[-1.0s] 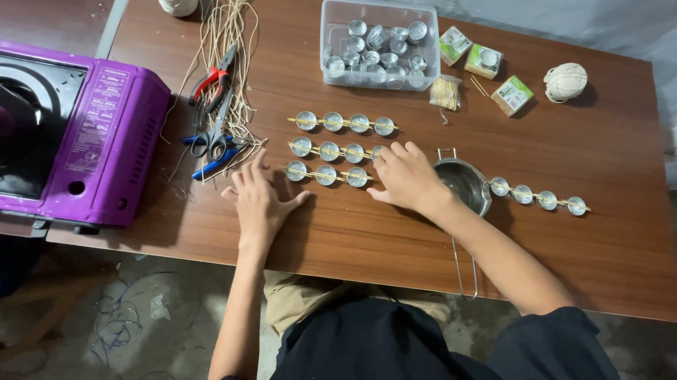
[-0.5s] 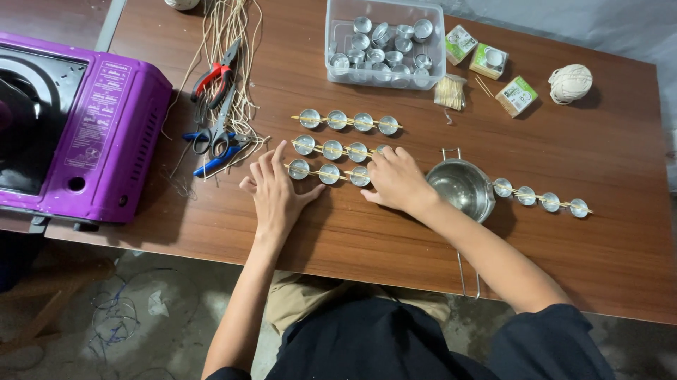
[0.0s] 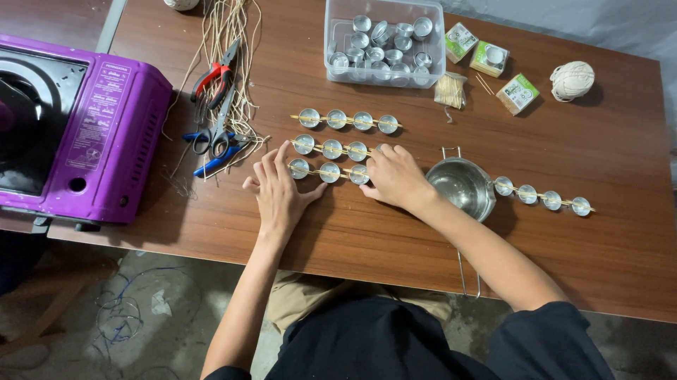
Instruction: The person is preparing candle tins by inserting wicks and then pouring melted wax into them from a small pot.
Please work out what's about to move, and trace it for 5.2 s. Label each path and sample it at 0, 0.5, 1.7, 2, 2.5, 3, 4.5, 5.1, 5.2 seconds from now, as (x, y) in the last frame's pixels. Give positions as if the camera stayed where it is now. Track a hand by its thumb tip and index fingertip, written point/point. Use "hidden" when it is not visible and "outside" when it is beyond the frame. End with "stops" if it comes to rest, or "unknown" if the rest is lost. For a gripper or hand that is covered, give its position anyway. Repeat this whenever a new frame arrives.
small candle tin with wick and toothpicks: (504, 187) (504, 187) (504, 187) (507, 185) (516, 157) (376, 228) (382, 220) (400, 207) (402, 205)
left hand: (322, 188)/(284, 142) (326, 188)/(290, 142) (436, 256)/(429, 250) (406, 239)/(403, 233) (339, 216)/(335, 211) (337, 212)/(332, 202) (379, 236)/(361, 182) (395, 223)/(388, 170) (396, 222)/(390, 169)
right hand: (365, 188)/(377, 171) (362, 188)/(375, 171) (525, 203)/(531, 171) (506, 199)/(508, 177) (511, 175)/(523, 150) (377, 244)/(389, 220) (451, 243)/(447, 244) (456, 250)/(454, 249) (457, 251)/(454, 250)

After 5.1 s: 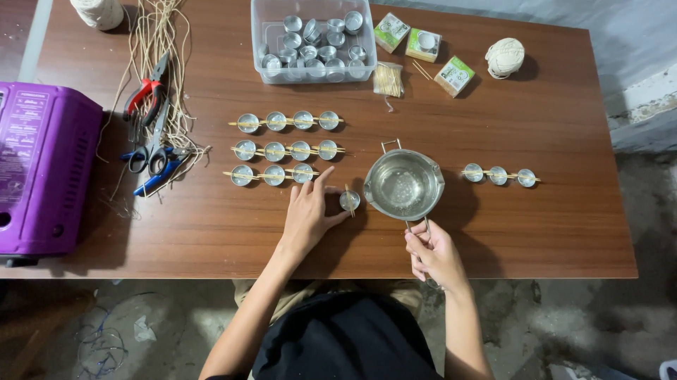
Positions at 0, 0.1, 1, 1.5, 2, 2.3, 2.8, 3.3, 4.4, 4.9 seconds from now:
small steel pouring pot with wire handle: (404, 185) (405, 184) (405, 179) (404, 177) (402, 177) (403, 178) (402, 177) (404, 177) (411, 165) (411, 165)
left hand: (348, 216)/(332, 165) (348, 216)/(334, 163) (351, 211)/(337, 160) (351, 212)/(336, 160) (351, 211)/(335, 160) (349, 210)/(334, 160) (350, 211)/(334, 160) (350, 209)/(334, 159) (262, 200)/(243, 187) (242, 198)/(223, 184)
right hand: (408, 236)/(406, 235) (409, 236)/(407, 235) (408, 231)/(407, 229) (407, 230)/(405, 228) (407, 229)/(405, 227) (406, 230)/(405, 227) (406, 230)/(405, 228) (408, 229)/(407, 227) (404, 229)/(412, 220) (343, 200)/(363, 190)

